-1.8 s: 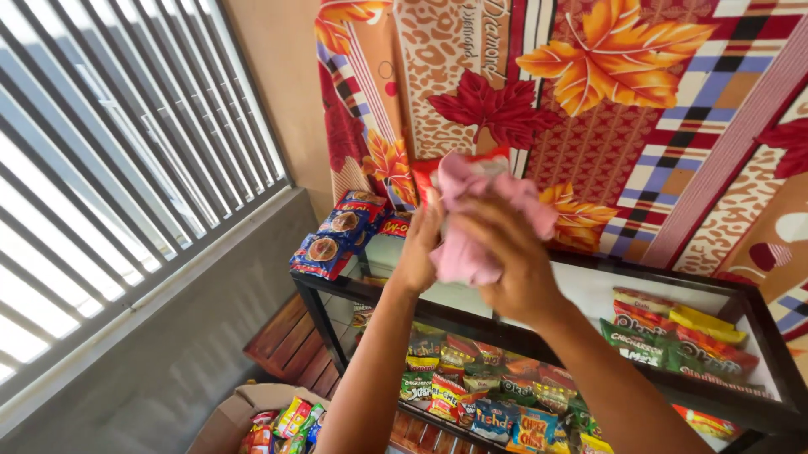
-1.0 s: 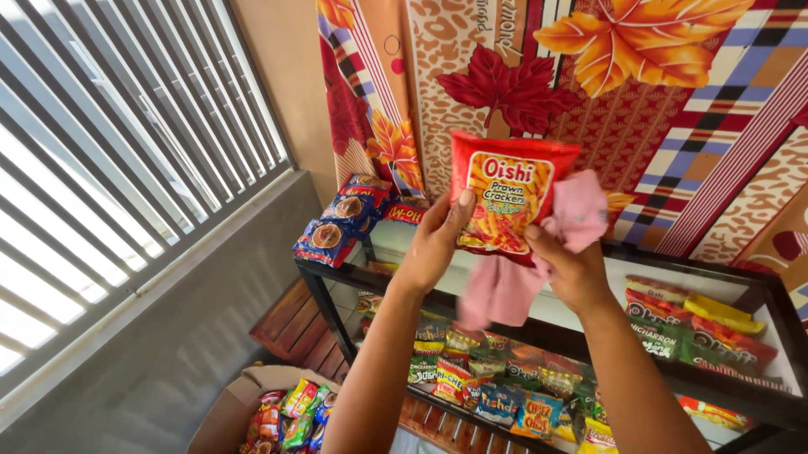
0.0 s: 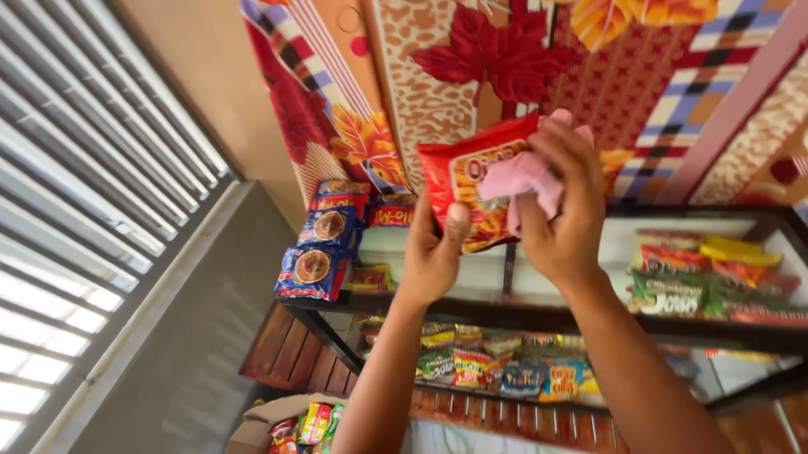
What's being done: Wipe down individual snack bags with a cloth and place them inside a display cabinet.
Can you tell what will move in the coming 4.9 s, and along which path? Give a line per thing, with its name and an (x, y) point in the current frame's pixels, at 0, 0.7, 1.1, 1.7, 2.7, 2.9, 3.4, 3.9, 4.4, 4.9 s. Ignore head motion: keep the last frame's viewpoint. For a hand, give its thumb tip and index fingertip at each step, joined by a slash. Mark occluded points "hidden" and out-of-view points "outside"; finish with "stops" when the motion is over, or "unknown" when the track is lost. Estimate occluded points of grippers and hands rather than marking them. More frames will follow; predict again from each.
pink cloth: (530, 179) (664, 410) (723, 430) (733, 364) (729, 352) (732, 345) (726, 353) (713, 346) (663, 385) (483, 403)
red Oishi prawn crackers bag: (473, 183) (635, 371) (699, 391) (682, 322) (696, 316) (699, 310) (701, 311) (696, 313) (703, 322) hidden
left hand: (465, 212)/(457, 176) (608, 384)/(603, 347) (671, 414)/(662, 380) (658, 359)/(644, 341) (672, 354)/(629, 312) (672, 351)/(634, 308) (675, 352)/(634, 307) (672, 345)/(636, 306) (626, 390)/(627, 388) (466, 399)/(469, 387)
right hand: (518, 194)/(522, 152) (680, 400)/(672, 377) (713, 435)/(726, 400) (719, 374)/(747, 357) (710, 360)/(781, 337) (710, 358)/(783, 325) (717, 370)/(748, 340) (703, 360)/(723, 329) (650, 379)/(647, 348) (480, 428)/(466, 381)

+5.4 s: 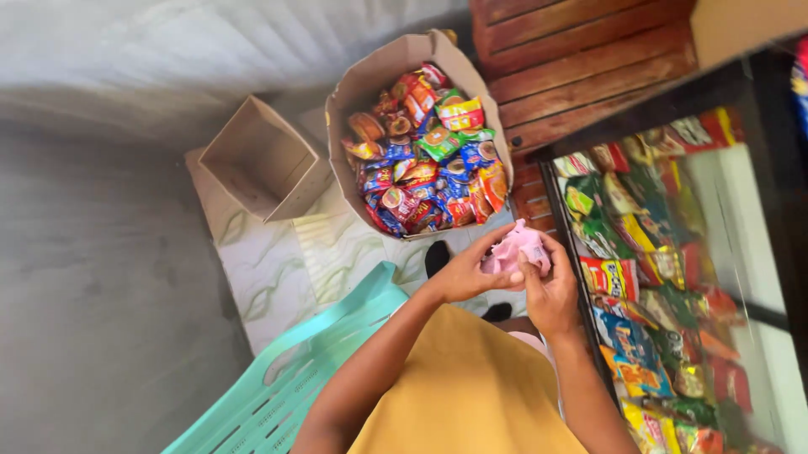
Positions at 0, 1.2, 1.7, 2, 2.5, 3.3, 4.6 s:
pink cloth: (515, 252) (444, 167) (422, 135) (446, 116) (459, 124) (439, 131) hidden
left hand: (515, 270)/(519, 225) (433, 178)/(432, 171) (431, 151)/(410, 130) (430, 138)/(423, 126) (430, 139)/(405, 135) (420, 153)/(414, 147) (423, 128)/(418, 127)
right hand: (523, 258)/(534, 235) (444, 164)/(449, 155) (426, 139)/(428, 135) (454, 99)/(455, 94) (438, 112)/(449, 106) (425, 110)/(430, 112) unknown

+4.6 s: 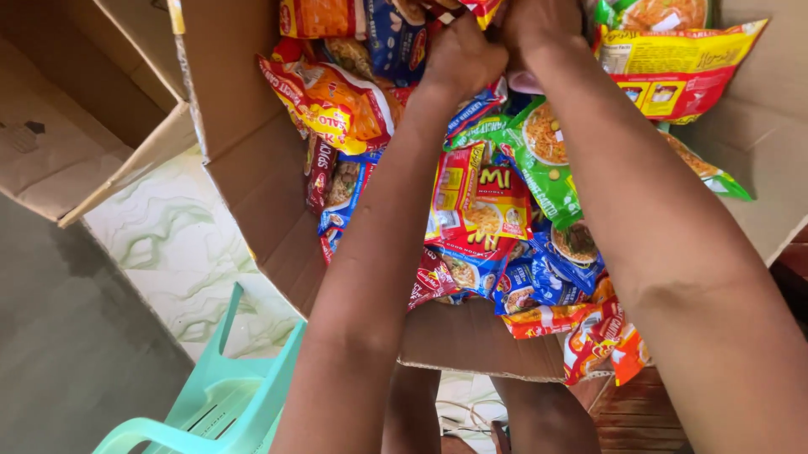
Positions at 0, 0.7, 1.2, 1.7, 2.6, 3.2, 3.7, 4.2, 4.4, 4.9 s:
pink cloth: hidden hidden (528, 68) (510, 146) (537, 323) (619, 343) (630, 207) (759, 173) (739, 184) outside
green Tater Thins bag: hidden hidden outside (506, 47) (561, 245) (598, 185) (558, 202) (633, 198) (616, 229) (584, 267)
left hand: (496, 47)/(482, 29) (506, 53)/(499, 47) (454, 22)/(424, 3) (450, 44)/(455, 55) (432, 294)/(389, 245) (589, 255)/(525, 197) (549, 219)/(523, 172) (523, 221)/(508, 183) (563, 227)/(531, 196) (594, 284)/(542, 222)

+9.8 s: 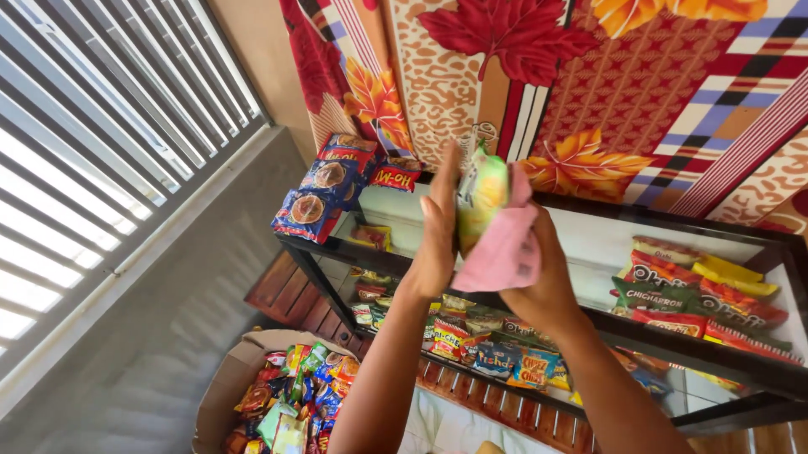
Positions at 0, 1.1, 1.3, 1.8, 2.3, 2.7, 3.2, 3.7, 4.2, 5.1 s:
pink cloth: (505, 243) (670, 440) (698, 428) (689, 386) (679, 396) (674, 399) (687, 397) (607, 424) (413, 391) (313, 413)
green Tater Thins bag: (481, 199) (618, 403) (638, 405) (656, 373) (649, 373) (644, 375) (652, 373) (656, 372) (656, 372) hidden
left hand: (431, 195)/(436, 149) (613, 409)/(599, 372) (637, 404)/(636, 379) (650, 379)/(618, 331) (648, 377)/(607, 331) (638, 381)/(608, 337) (656, 379)/(607, 331) (585, 394)/(583, 383) (401, 390)/(393, 383) (298, 441)/(291, 445)
right hand: (485, 266)/(510, 208) (655, 448)/(665, 427) (677, 428)/(695, 413) (666, 392)/(690, 382) (672, 391)/(690, 383) (671, 394)/(685, 388) (667, 399)/(676, 397) (597, 413)/(602, 391) (415, 405)/(408, 390) (311, 414)/(314, 408)

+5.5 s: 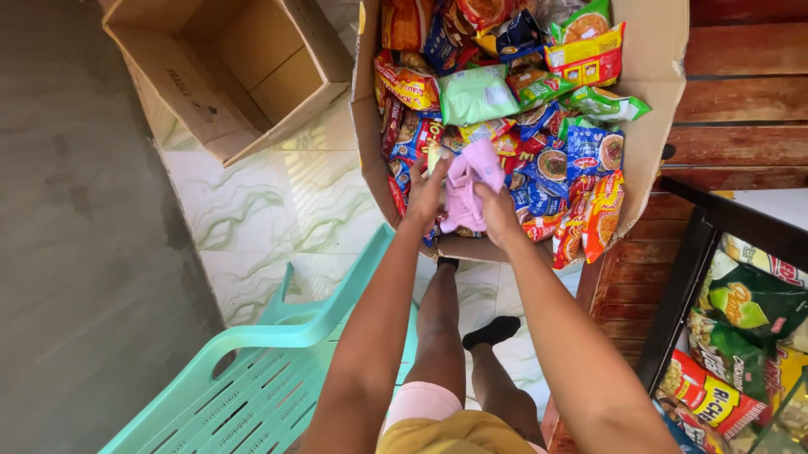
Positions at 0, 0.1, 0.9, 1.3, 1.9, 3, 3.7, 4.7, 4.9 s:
pink cloth: (471, 185) (463, 189) outside hidden hidden hidden hidden hidden hidden
yellow Oishi Cracklings bag: (436, 159) (431, 163) outside hidden hidden hidden hidden hidden hidden
left hand: (446, 160)/(424, 157) (442, 165)/(430, 162) outside unknown
right hand: (478, 182)/(472, 173) (466, 187)/(459, 177) outside unknown

